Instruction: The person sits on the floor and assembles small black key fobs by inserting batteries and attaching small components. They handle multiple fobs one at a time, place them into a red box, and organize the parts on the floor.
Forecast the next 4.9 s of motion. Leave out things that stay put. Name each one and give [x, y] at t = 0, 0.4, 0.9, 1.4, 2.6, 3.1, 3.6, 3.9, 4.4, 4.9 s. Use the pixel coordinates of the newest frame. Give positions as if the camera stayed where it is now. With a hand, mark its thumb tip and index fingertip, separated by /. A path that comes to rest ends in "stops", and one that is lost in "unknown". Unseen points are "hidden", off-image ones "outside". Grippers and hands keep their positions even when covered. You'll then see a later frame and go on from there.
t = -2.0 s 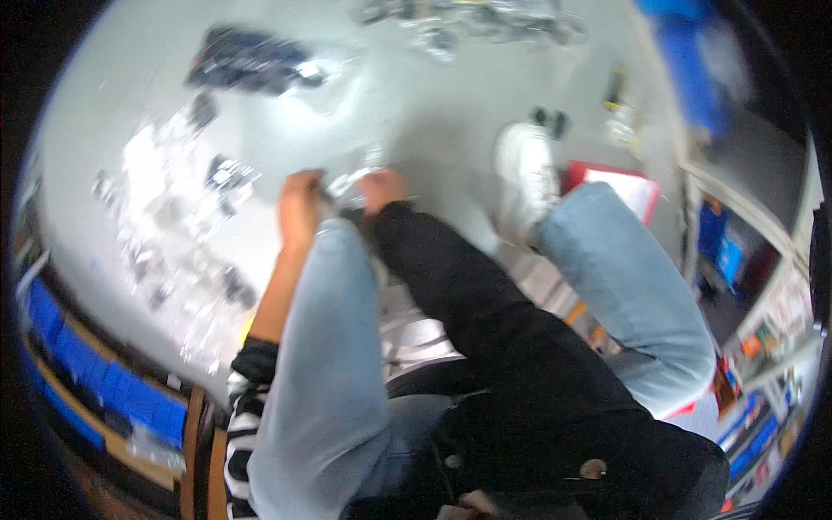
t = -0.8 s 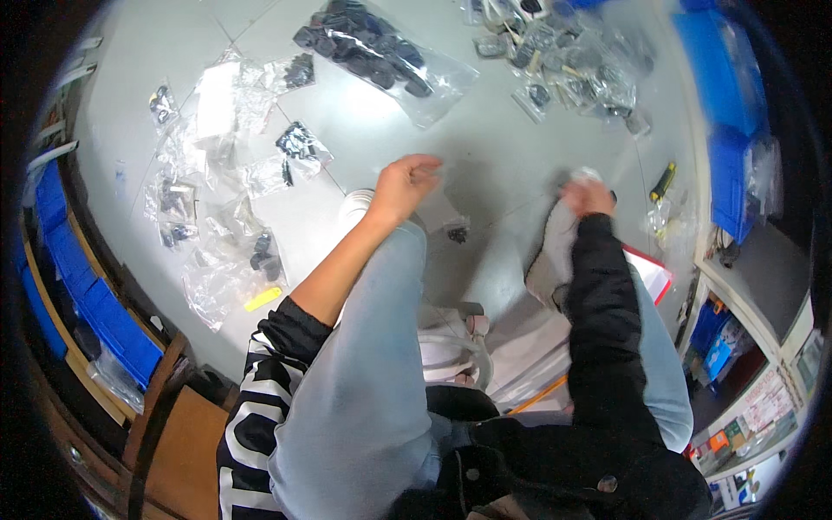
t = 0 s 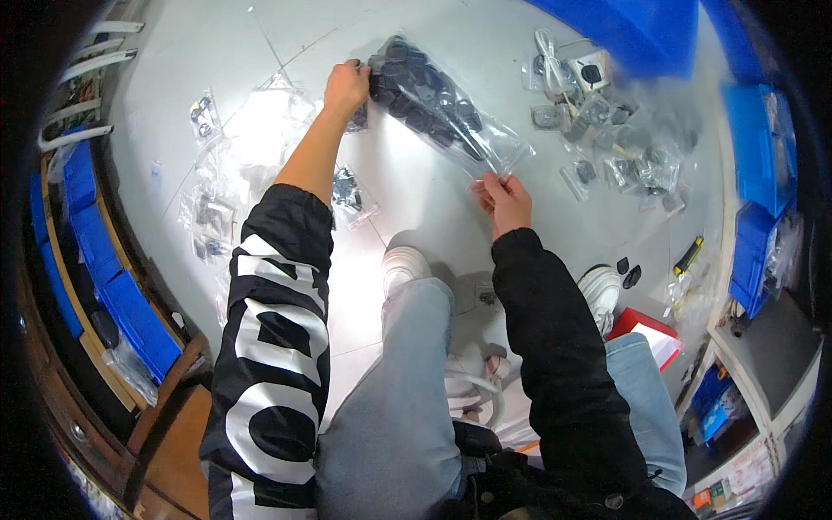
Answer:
large clear plastic bag: [442, 107] [444, 128] [742, 272] [682, 374] [658, 387] [663, 391] [675, 400] [684, 428] [644, 370] [628, 349]
red box with white interior: [647, 338] [647, 338] [647, 338] [647, 338] [647, 338] [606, 324] [630, 338] [650, 381] [650, 356] [611, 325]
left hand: [366, 66]/[357, 64] [354, 68]/[352, 73] [658, 125]/[651, 130] [678, 324]/[674, 325] [659, 373]/[656, 372] [673, 376]/[672, 373] [690, 394]/[690, 389] [694, 428]/[695, 422] [658, 335]/[650, 321] [603, 315]/[598, 310]
right hand: [487, 172]/[482, 177] [490, 179]/[497, 182] [790, 363]/[790, 350] [703, 407]/[700, 401] [676, 368]/[675, 363] [597, 353]/[592, 359] [612, 359]/[619, 364] [646, 379]/[662, 379] [661, 376]/[659, 371] [639, 359]/[640, 361]

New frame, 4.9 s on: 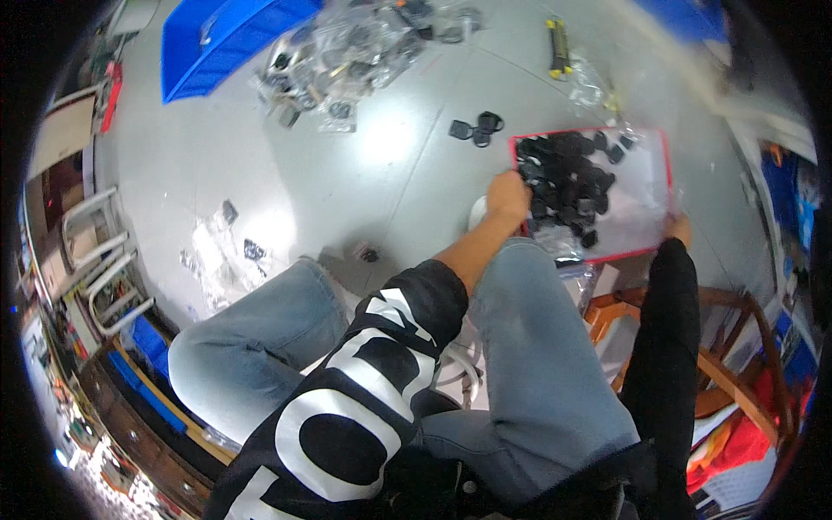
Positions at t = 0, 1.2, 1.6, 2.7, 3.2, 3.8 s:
large clear plastic bag: [646, 208] [429, 206] [406, 170] [403, 110] stops
red box with white interior: [591, 195] [349, 201] [333, 169] stops
small gray pouch with white label: [562, 250] [562, 250] [562, 250] [318, 229] [272, 234] [306, 244]
left hand: [524, 192]/[517, 191] [277, 218]/[279, 229] [271, 191]/[272, 194] [290, 262]/[292, 249] [264, 252]/[265, 246] [295, 268]/[294, 250]
right hand: [667, 212]/[674, 213] [465, 185]/[476, 177] [435, 149]/[451, 141] [353, 208]/[351, 197] [330, 225]/[313, 225] [370, 198]/[360, 195]

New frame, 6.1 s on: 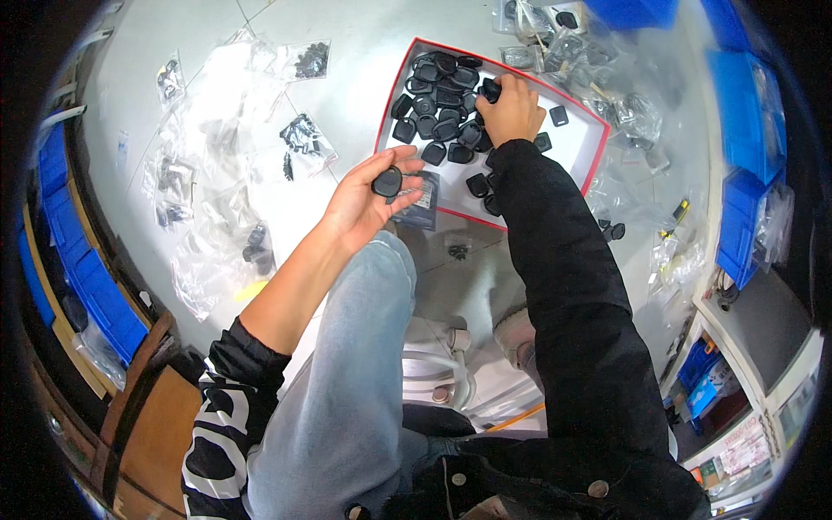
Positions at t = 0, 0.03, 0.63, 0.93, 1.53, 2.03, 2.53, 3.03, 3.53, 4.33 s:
black key fob shell: [386, 182] [386, 182] [395, 190] [383, 206] [381, 210] [384, 207] [386, 206] [389, 208] [390, 207] [380, 250]
black key fob shell: [490, 90] [490, 91] [527, 166] [558, 142] [568, 128] stops
small square black fob piece: [559, 116] [559, 116] [559, 116] [559, 116] [559, 116] [559, 116] [551, 130] [532, 195] stops
black key fob shell: hidden hidden [540, 142] [540, 142] [540, 142] [552, 144] [552, 147] [553, 149] [537, 146] [520, 216]
left hand: [389, 151]/[411, 151] [390, 151]/[411, 150] [403, 155]/[423, 160] [399, 171]/[416, 178] [396, 173]/[416, 181] [398, 173]/[416, 178] [402, 172]/[420, 178] [404, 174]/[424, 180] [404, 174]/[425, 179] [389, 220]/[409, 223]
right hand: [482, 98]/[498, 80] [483, 98]/[498, 82] [534, 168]/[533, 162] [554, 154]/[564, 146] [549, 146]/[558, 146] [549, 134]/[558, 122] [543, 132]/[548, 120] [536, 191]/[540, 180] [535, 155]/[543, 150] [537, 202]/[534, 196]

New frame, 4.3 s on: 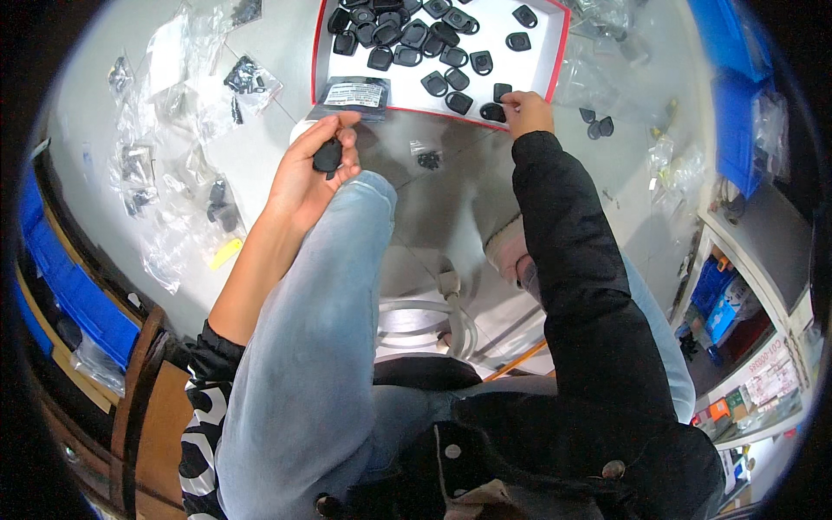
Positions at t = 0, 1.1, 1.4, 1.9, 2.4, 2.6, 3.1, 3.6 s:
black key fob shell: [328, 156] [324, 174] [325, 174] [325, 174] [325, 174] [324, 175] [321, 171] [315, 159]
black key fob shell: hidden [491, 77] [491, 77] [480, 81] [519, 40] [514, 34] [514, 34] hidden
left hand: [331, 121]/[356, 121] [328, 141]/[349, 141] [330, 141]/[351, 141] [329, 140]/[349, 141] [330, 141]/[349, 142] [329, 141]/[348, 143] [328, 137]/[343, 139] [321, 125]/[337, 128]
right hand: [509, 102]/[505, 97] [498, 98]/[508, 92] [498, 90]/[508, 76] [476, 88]/[495, 67] [524, 48]/[532, 37] [481, 54]/[477, 48] [444, 37]/[453, 22] [472, 20]/[476, 3]

